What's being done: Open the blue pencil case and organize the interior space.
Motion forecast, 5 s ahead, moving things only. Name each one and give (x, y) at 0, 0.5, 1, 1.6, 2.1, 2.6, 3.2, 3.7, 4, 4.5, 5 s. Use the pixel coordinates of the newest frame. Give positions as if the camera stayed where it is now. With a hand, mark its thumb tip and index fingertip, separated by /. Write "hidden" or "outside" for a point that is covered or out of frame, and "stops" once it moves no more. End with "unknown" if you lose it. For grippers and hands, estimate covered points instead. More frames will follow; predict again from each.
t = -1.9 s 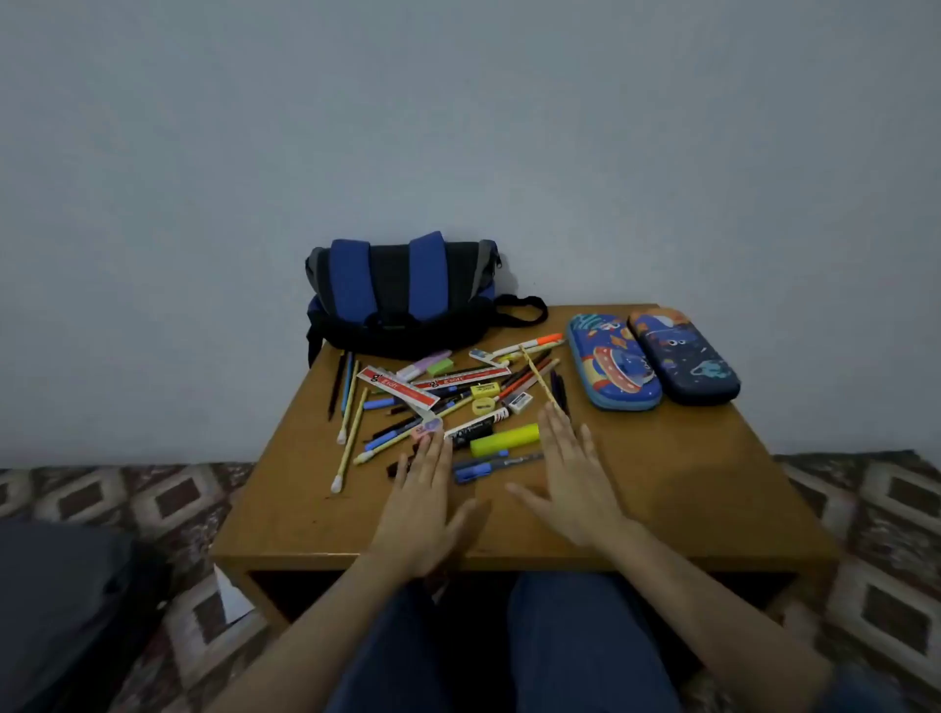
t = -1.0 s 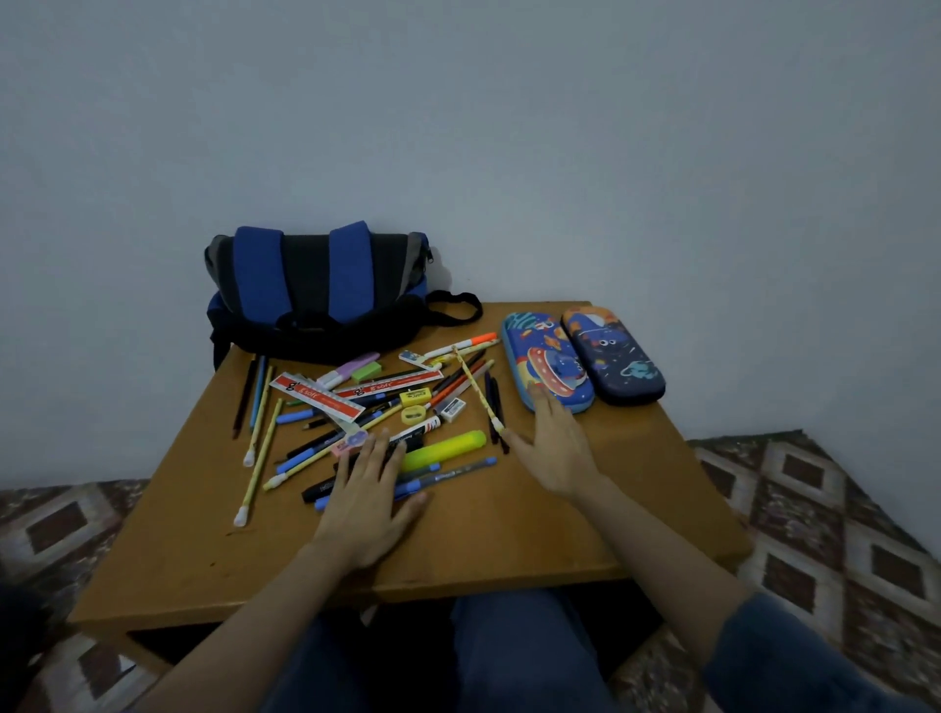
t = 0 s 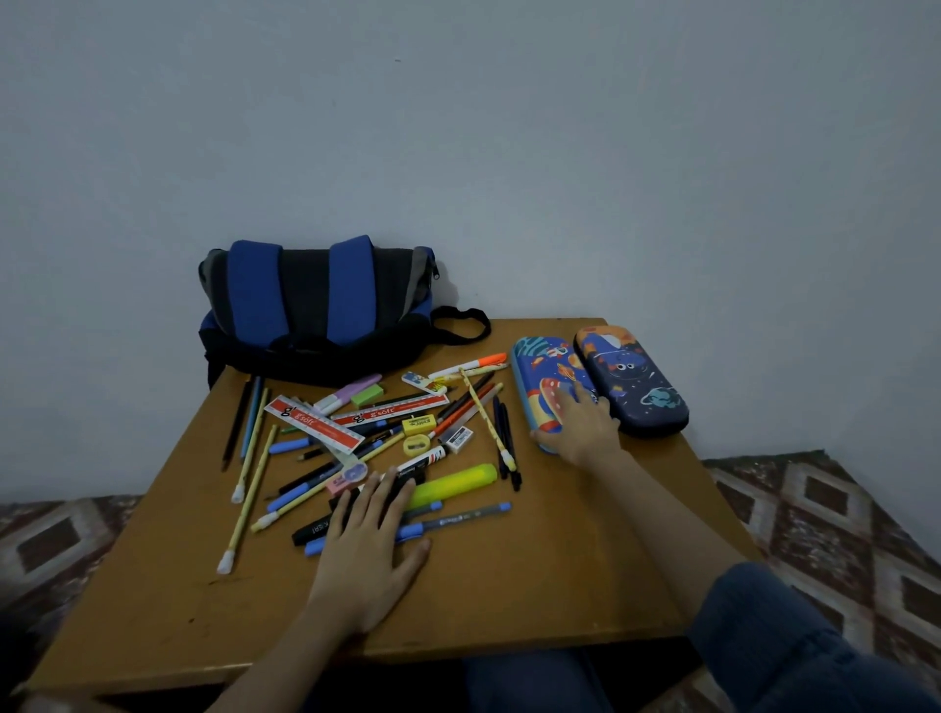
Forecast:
blue space-print pencil case with light blue lining: (557, 391) (564, 441) (566, 454) (523, 401) (534, 423) (541, 477) (541, 629) (506, 464) (548, 458) (542, 479) (581, 506)
left hand: (427, 542)/(408, 464) (426, 543)/(409, 466) (428, 541)/(404, 492) (537, 479)/(516, 472) (474, 474)/(473, 471) (448, 433)/(452, 446) (435, 459)/(445, 472) (377, 431)/(389, 445) (441, 457)/(448, 471) (609, 493)/(515, 421) (600, 533)/(508, 440)
right hand: (531, 430)/(559, 383) (545, 454)/(577, 428) (548, 443)/(568, 445) (530, 388)/(522, 401) (533, 400)/(527, 415) (544, 447)/(521, 463) (545, 568)/(521, 579) (679, 399)/(576, 413) (560, 419)/(549, 425) (552, 396)/(531, 413) (587, 430)/(570, 447)

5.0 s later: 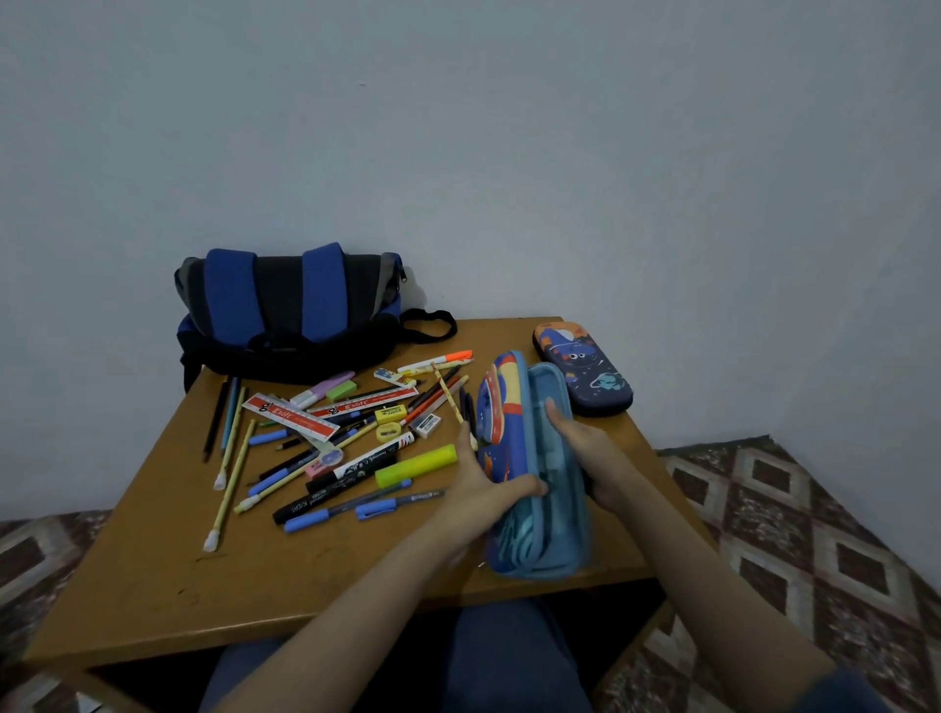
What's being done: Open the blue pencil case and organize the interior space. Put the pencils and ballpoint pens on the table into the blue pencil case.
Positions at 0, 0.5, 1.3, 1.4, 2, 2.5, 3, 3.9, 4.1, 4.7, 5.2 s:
blue space-print pencil case with light blue lining: (529, 463) (590, 490) (587, 490) (587, 492) (581, 496) stops
yellow pencil with white eraser cap: (454, 406) (454, 406) (454, 406) (454, 406) (454, 406) (454, 406) (454, 406) (454, 406) (454, 406) (454, 406) (501, 352)
left hand: (546, 486)/(469, 417) (530, 514)/(500, 438) (506, 520)/(486, 461) (507, 519)/(482, 460) (509, 526)/(484, 460) (509, 530)/(483, 478) (508, 532)/(496, 482) (504, 528)/(503, 498) (504, 529)/(506, 502) (444, 423)/(451, 417) (454, 419)/(479, 404)
right hand: (535, 402)/(525, 423) (625, 430)/(641, 461) (648, 455)/(644, 452) (640, 449)/(645, 433) (554, 487)/(553, 443) (540, 570)/(523, 468) (528, 551)/(524, 470) (509, 438)/(535, 452) (506, 422)/(526, 430) (513, 436)/(530, 445) (515, 456)/(538, 461)

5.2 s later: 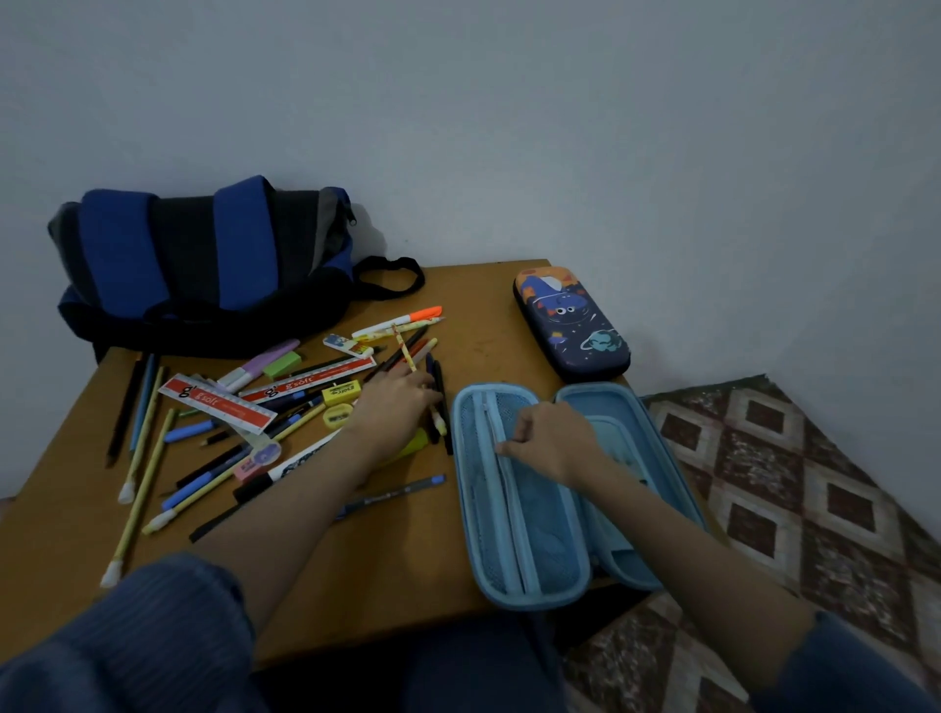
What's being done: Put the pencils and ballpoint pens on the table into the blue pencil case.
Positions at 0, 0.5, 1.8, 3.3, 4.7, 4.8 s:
yellow pencil with white eraser cap: (419, 379) (406, 361) (439, 434) (515, 502) stops
left hand: (417, 397)/(447, 376) (406, 379)/(415, 368) (396, 389)/(349, 344) (467, 435)/(472, 420) (472, 427)/(462, 435) (464, 425)/(457, 436)
right hand: (491, 441)/(518, 444) (502, 448)/(517, 449) (517, 451)/(535, 460) (498, 430)/(517, 443) (493, 415)/(491, 421) (492, 409)/(491, 418)

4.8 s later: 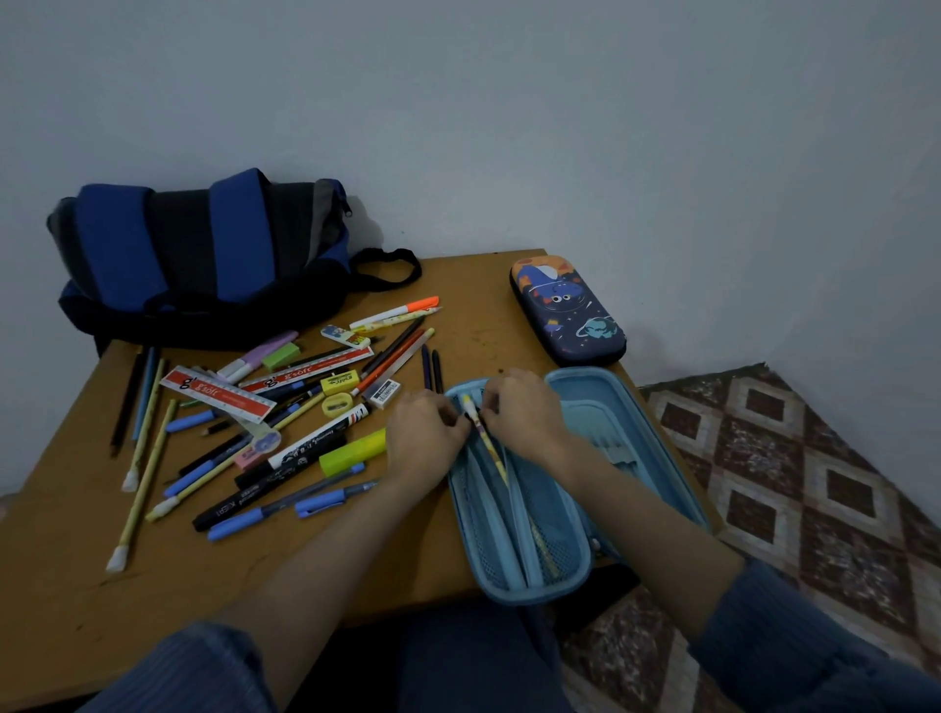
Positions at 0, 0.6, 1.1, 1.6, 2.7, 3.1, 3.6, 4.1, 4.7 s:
blue-capped ballpoint pen: (362, 488) (362, 488) (362, 488) (362, 488) (362, 488) (345, 495) (405, 397) (586, 383) (582, 378)
left hand: (461, 412)/(455, 423) (469, 431)/(463, 409) (504, 461)/(506, 448) (505, 462)/(505, 476) (319, 500)/(303, 448) (280, 550)/(266, 472) (335, 489)/(300, 430) (545, 472)/(537, 411) (537, 513)/(531, 442)
right hand: (489, 396)/(488, 405) (503, 426)/(517, 433) (523, 407)/(541, 419) (541, 426)/(559, 417) (387, 453)/(376, 442) (362, 478)/(348, 461) (412, 372)/(421, 312) (583, 343)/(594, 304) (586, 344)/(587, 311)

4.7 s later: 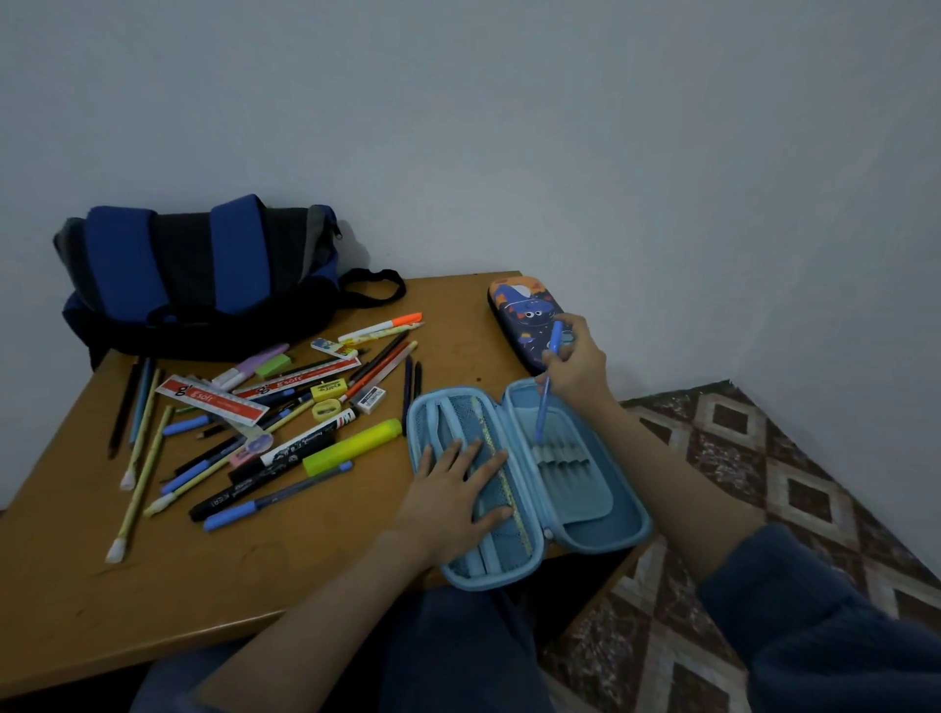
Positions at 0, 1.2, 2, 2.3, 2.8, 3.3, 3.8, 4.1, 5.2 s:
blue space-print pencil case with light blue lining: (526, 481) (515, 477) (506, 469) (506, 469) (506, 469) (506, 469) (510, 470) stops
blue-capped ballpoint pen: (548, 381) (527, 456) (509, 471) (498, 480) stops
blue-capped ballpoint pen: (279, 495) (279, 495) (279, 495) (279, 495) (277, 501) (329, 385) (535, 384) (566, 393) (532, 445)
left hand: (510, 503)/(505, 440) (499, 497)/(493, 434) (388, 473)/(366, 414) (249, 528)/(220, 460) (201, 556)/(186, 485) (252, 518)/(210, 445) (470, 463)/(452, 407) (511, 487)/(488, 428) (506, 499)/(483, 430)
right hand: (554, 353)/(555, 323) (522, 421)/(517, 406) (451, 390)/(448, 374) (320, 438)/(312, 432) (291, 489)/(285, 484) (335, 386)/(335, 373) (531, 354)/(535, 367) (565, 368)/(571, 361) (524, 394)/(518, 390)

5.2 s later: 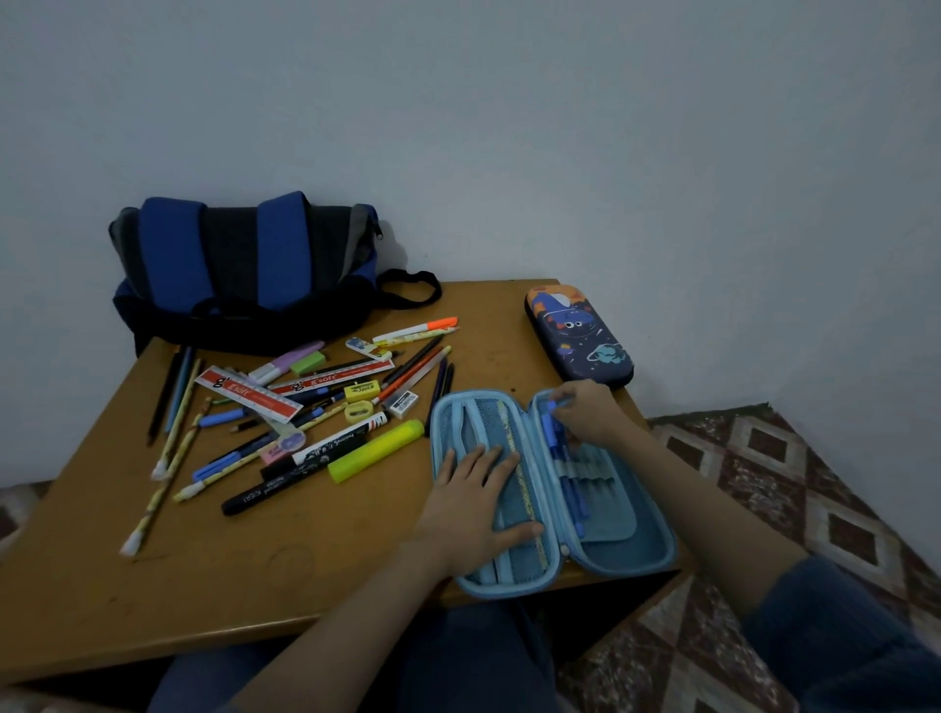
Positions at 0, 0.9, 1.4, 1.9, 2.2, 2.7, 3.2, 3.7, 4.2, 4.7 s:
blue-capped ballpoint pen: (570, 465) (579, 516) stops
yellow pencil with white eraser cap: (169, 476) (172, 462) (151, 476) (119, 403) (273, 395) (418, 431) (492, 491) (504, 489) (517, 495) (517, 495)
left hand: (540, 519)/(518, 444) (164, 463)/(149, 460) (124, 494)/(114, 508) (71, 351)/(46, 329) (186, 331)/(168, 310) (355, 370)/(346, 354) (468, 443)/(452, 405) (489, 463)/(495, 479) (500, 472)/(504, 474) (303, 410)/(312, 408)
right hand: (560, 408)/(554, 404) (479, 428)/(480, 404) (479, 435)/(481, 414) (479, 433)/(483, 410) (457, 444)/(489, 459) (496, 446)/(511, 457) (504, 446)/(515, 458) (501, 441)/(513, 460) (531, 436)/(533, 412) (501, 426)/(513, 401)

